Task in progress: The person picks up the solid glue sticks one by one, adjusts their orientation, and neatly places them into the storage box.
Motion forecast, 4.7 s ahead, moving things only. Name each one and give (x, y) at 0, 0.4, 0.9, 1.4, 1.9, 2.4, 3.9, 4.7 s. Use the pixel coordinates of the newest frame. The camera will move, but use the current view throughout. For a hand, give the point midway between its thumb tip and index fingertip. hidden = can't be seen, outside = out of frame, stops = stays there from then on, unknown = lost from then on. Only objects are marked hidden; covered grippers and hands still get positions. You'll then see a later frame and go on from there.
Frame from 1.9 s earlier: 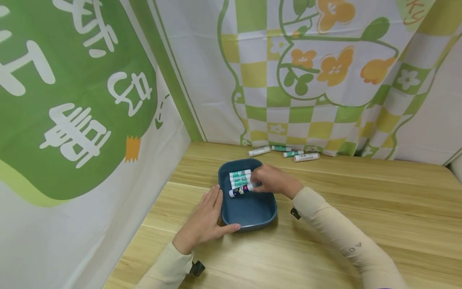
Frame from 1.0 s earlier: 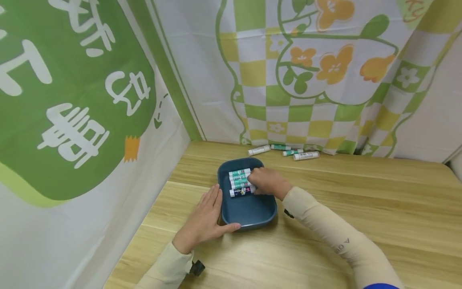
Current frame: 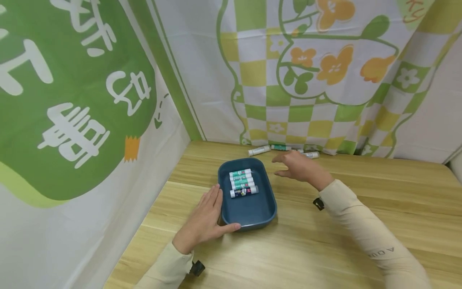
white glue stick: (308, 155) (308, 155) (308, 155) (306, 156) (306, 157) (304, 156) (266, 168) (245, 191)
right hand: (266, 168) (291, 166) (305, 157) (308, 159) (307, 160) (306, 158) (272, 169) (250, 188)

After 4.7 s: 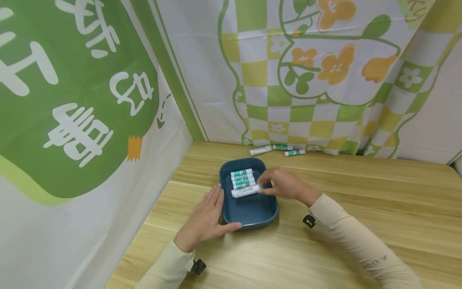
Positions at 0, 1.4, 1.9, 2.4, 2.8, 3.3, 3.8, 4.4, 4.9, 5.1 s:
right hand: (251, 188) (250, 194) (249, 192) (260, 170) (281, 159) (294, 155) (296, 156) (293, 156) (291, 157) (288, 158)

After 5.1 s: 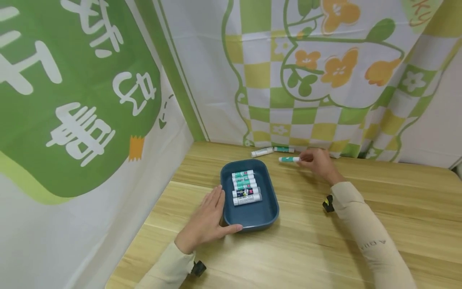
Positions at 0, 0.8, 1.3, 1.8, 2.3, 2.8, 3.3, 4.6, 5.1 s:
green and white glue stick: (289, 159) (267, 164) (252, 188) (247, 202) (248, 205) stops
right hand: (290, 160) (270, 165) (254, 185) (248, 198) (253, 202) (253, 201) (253, 198) (282, 154) (282, 152)

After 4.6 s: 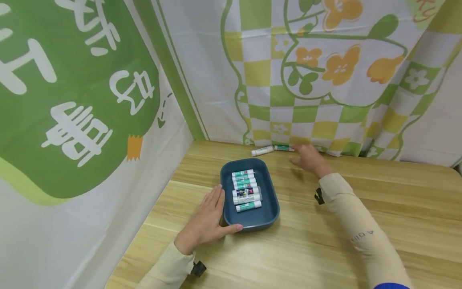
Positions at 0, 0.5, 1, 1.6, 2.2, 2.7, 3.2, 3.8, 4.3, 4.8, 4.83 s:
green and white glue stick: (284, 148) (284, 148) (283, 148) (284, 148) (284, 146) (285, 149) (271, 159) (260, 177) (251, 197) (247, 209) (247, 209)
right hand: (283, 153) (283, 151) (283, 152) (284, 153) (285, 149) (286, 153) (273, 163) (263, 179) (254, 196) (250, 207) (250, 207)

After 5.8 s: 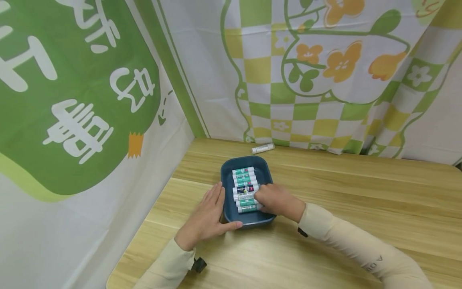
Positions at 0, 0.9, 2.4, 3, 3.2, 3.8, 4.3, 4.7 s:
right hand: (253, 204) (256, 172) (264, 148) (264, 151) (265, 151) (266, 149) (270, 147) (273, 149)

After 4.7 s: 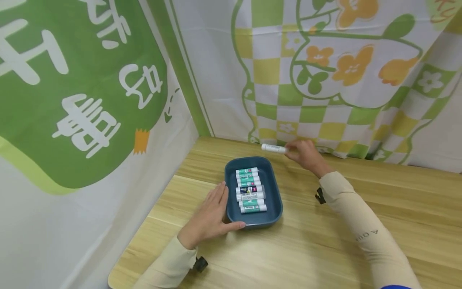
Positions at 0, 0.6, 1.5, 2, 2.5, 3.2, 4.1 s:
white glue stick: (274, 149) (271, 156) (254, 189) (253, 204) (252, 212) (253, 213) hidden
right hand: (278, 150) (276, 158) (263, 189) (258, 202) (257, 209) (261, 211) unknown

